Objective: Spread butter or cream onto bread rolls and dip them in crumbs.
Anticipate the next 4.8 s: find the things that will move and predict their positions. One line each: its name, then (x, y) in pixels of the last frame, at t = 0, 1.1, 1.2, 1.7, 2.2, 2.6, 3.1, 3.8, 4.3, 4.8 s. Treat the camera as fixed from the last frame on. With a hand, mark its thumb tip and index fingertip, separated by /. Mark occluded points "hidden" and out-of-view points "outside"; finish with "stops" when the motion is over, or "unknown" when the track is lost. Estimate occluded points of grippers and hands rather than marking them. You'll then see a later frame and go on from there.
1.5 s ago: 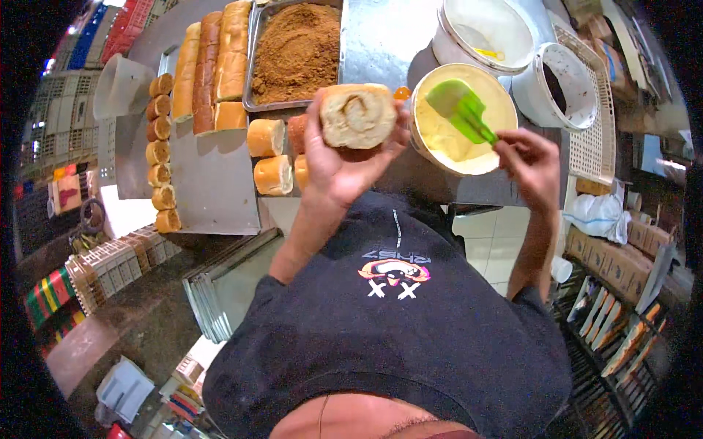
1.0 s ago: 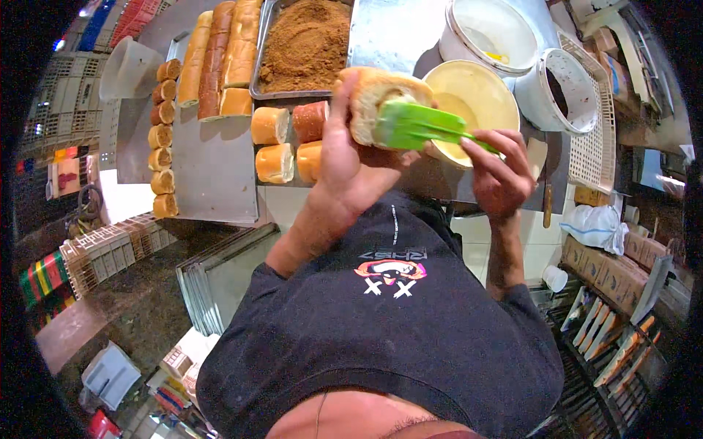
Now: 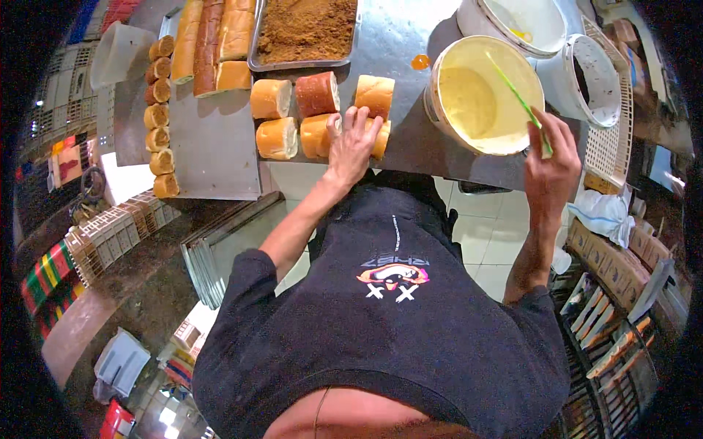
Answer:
golden bread roll: (375, 139) outside outside outside outside (242, 34) (183, 183) stops
golden bread roll: (277, 138) (277, 138) (277, 138) (277, 138) (277, 138) (277, 138) (277, 138) (284, 137) outside outside
left hand: (362, 145)/(376, 118) (201, 147)/(186, 139) (194, 160)/(180, 156) (205, 161)/(189, 158) (223, 199)/(207, 199) (230, 226)/(217, 231) (218, 256)/(210, 261) (217, 202)/(207, 199) (221, 197)/(210, 197) (328, 34)/(323, 26)
right hand: (533, 129)/(536, 108) (304, 5)/outside (302, 13)/outside outside outside (253, 40)/(241, 9) (192, 190)/(183, 167) (302, 144)/(280, 116) (311, 19)/outside outside

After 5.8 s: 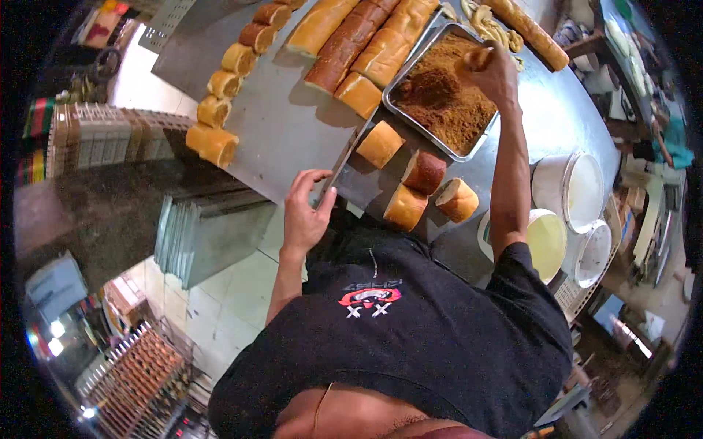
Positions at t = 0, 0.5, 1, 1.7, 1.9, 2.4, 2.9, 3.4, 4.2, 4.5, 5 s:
golden bread roll: (480, 59) (320, 68) (237, 116) stops
golden bread roll: (380, 144) (380, 144) (380, 144) (589, 56) (549, 55) (473, 67) (461, 76) (457, 82) (251, 85) stops
brown bread roll: (424, 172) (424, 172) (424, 172) (424, 172) (424, 172) (424, 172) (424, 172) (424, 172) (426, 172) (427, 172) (457, 99)
left hand: (332, 189)/(328, 174) (271, 206)/(264, 194) (238, 209)/(233, 199) (470, 87)/(468, 63) (460, 113)/(461, 95) (388, 163)/(389, 137) (335, 171)/(329, 150) (295, 186)/(284, 167) (261, 187)/(251, 173) (311, 169)/(305, 147) (324, 181)/(315, 158)
right hand: (459, 66)/(477, 48) (318, 83)/(330, 46) (311, 133)/(321, 107) (563, 52)/(623, 81) (516, 47)/(576, 63) (461, 76)/(495, 60) (452, 88)/(478, 56) (452, 89)/(460, 67) (364, 135)/(371, 107) (426, 191)/(431, 153) (439, 103)/(483, 90)

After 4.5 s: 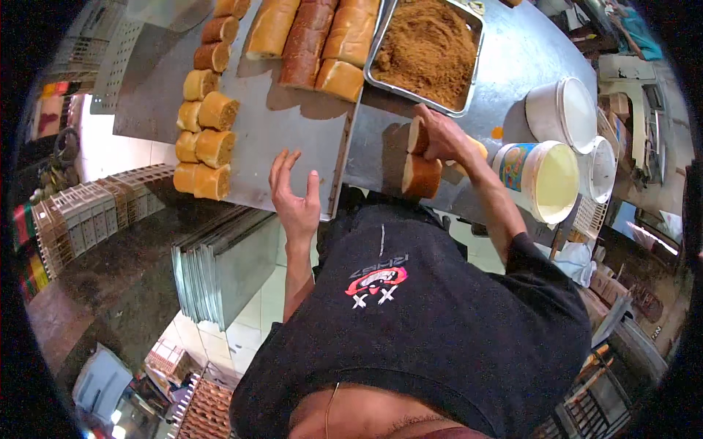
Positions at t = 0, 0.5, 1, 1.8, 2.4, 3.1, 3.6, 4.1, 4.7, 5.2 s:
brown bread roll: (422, 135) (426, 56) (431, 42) (247, 169) (233, 188) stops
golden-brown bread roll: (422, 176) (422, 176) (422, 176) (422, 176) (414, 176) (420, 49) (432, 21) (276, 109) (236, 151) (236, 151)
golden bread roll: (476, 151) (476, 151) (476, 151) (476, 151) (476, 151) (476, 151) (476, 151) (476, 151) (455, 160) (458, 50)
left hand: (312, 173)/(297, 154) (330, 181)/(312, 161) (335, 181)/(317, 159) (304, 218)/(281, 207) (317, 196)/(298, 178) (332, 191)/(312, 172) (310, 194)/(289, 179) (284, 219)/(262, 211) (297, 200)/(279, 185) (330, 175)/(312, 155)
right hand: (426, 154)/(418, 115) (408, 65)/(446, 39) (419, 50)/(432, 20) (251, 178)/(255, 149) (418, 176)/(414, 150) (406, 62)/(430, 35) (417, 32)/(435, 7) (290, 121)/(290, 83) (437, 138)/(445, 105) (433, 68)/(461, 40)

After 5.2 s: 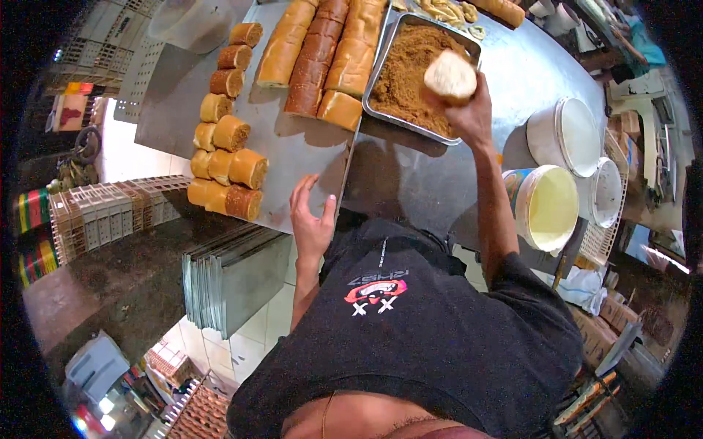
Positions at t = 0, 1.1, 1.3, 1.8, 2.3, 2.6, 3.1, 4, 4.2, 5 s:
golden bread roll: (450, 79) (427, 74) (419, 70) (429, 71) (432, 67) (403, 70) (254, 211) (294, 212) stops
brown bread roll: (302, 101) (302, 101) (302, 101) (302, 101) (302, 101) (302, 101) (302, 101) (291, 118) (292, 163) (434, 155)
left hand: (331, 197)/(316, 177) (312, 219)/(294, 202) (304, 222)/(285, 208) (316, 217)/(298, 199) (313, 215)/(294, 198) (312, 224)/(292, 208) (297, 251)/(279, 243) (309, 113)/(294, 108) (306, 161)/(288, 152) (425, 157)/(443, 134)
right hand: (431, 98)/(459, 68) (426, 89)/(436, 52) (417, 83)/(433, 45) (429, 82)/(457, 62) (421, 77)/(453, 54) (404, 79)/(423, 46) (270, 216)/(268, 177) (559, 224)/(565, 218) (527, 209)/(532, 206) (531, 198)/(531, 198)

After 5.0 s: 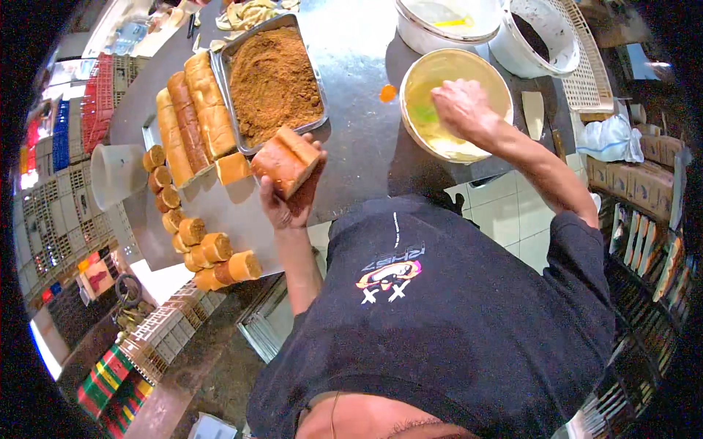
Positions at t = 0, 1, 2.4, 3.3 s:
green spatula: (428, 112) (432, 117) (426, 144) (456, 116)
brown bread roll: (287, 161) (404, 128) (392, 147) (342, 128)
left hand: (264, 181)/(286, 136) (420, 162)/(385, 65) (415, 178)/(372, 79) (299, 116)/(352, 99)
right hand: (441, 105)/(443, 103) (486, 143)/(470, 128) (481, 158)/(468, 148) (487, 126)/(486, 124)

